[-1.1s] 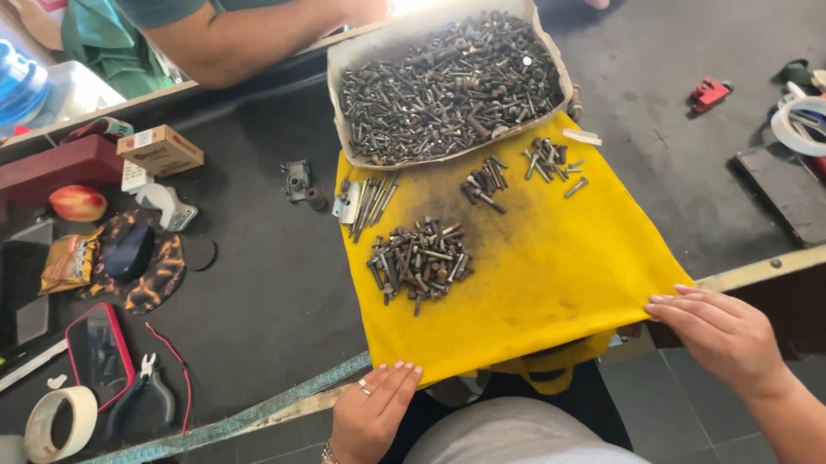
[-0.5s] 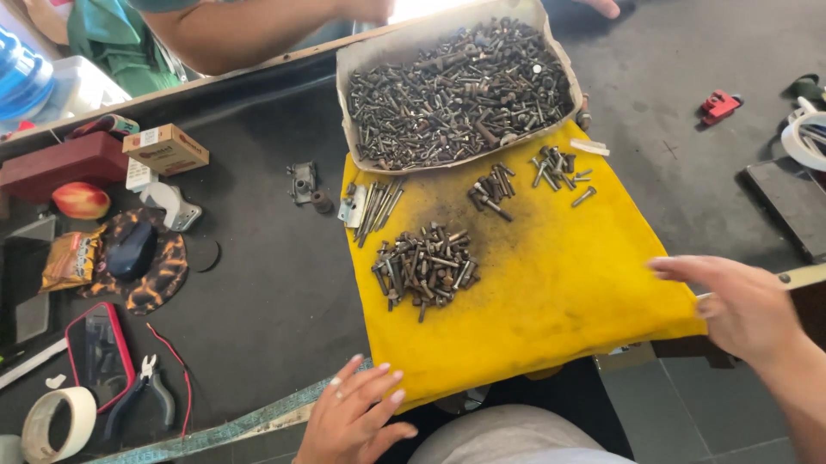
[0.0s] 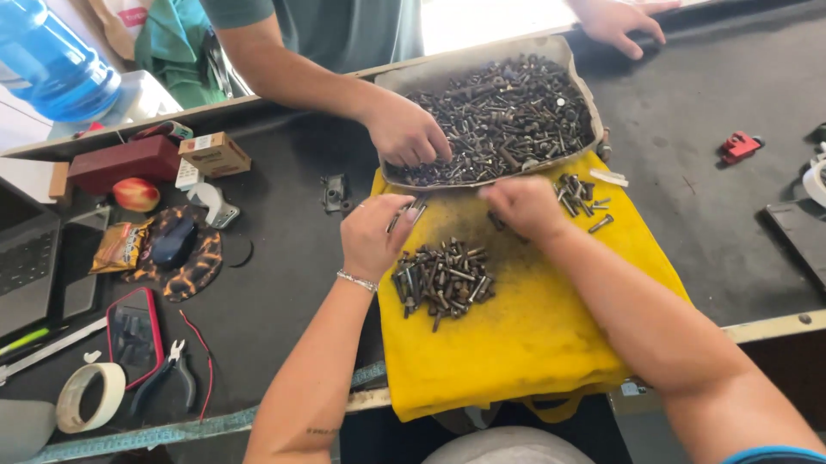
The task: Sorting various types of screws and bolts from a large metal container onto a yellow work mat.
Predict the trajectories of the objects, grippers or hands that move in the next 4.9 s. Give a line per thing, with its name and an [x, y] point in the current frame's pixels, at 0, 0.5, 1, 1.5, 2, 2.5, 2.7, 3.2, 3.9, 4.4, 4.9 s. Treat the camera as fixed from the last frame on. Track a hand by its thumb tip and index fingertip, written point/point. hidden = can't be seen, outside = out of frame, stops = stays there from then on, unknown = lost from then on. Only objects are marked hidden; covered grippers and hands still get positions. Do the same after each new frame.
left hand: [416, 213]/[416, 200] [410, 221]/[405, 234] [407, 217]/[391, 240] [407, 216]/[393, 239] [408, 214]/[391, 240] [407, 214]/[392, 238] [407, 214]/[392, 240] [407, 214]/[391, 240] [411, 216]/[393, 241] [410, 216]/[395, 240] [420, 221]/[413, 212]
right hand: [482, 193]/[503, 200] [475, 226]/[496, 230] [484, 215]/[494, 223] [482, 214]/[492, 222] [482, 213]/[495, 222] [483, 261]/[481, 250] [481, 253]/[481, 240] [481, 255]/[482, 243] [488, 228]/[487, 226] [481, 223]/[463, 209] [480, 218]/[465, 212]

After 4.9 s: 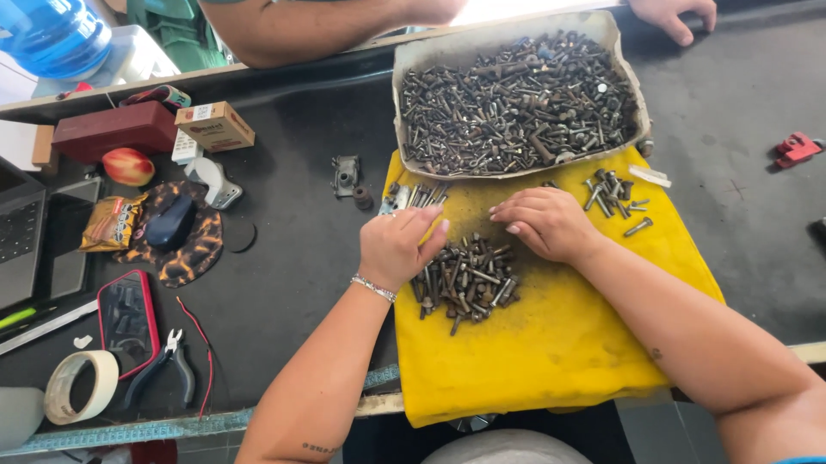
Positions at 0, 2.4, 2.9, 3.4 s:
right hand: [511, 227]/[493, 218] [509, 236]/[499, 233] stops

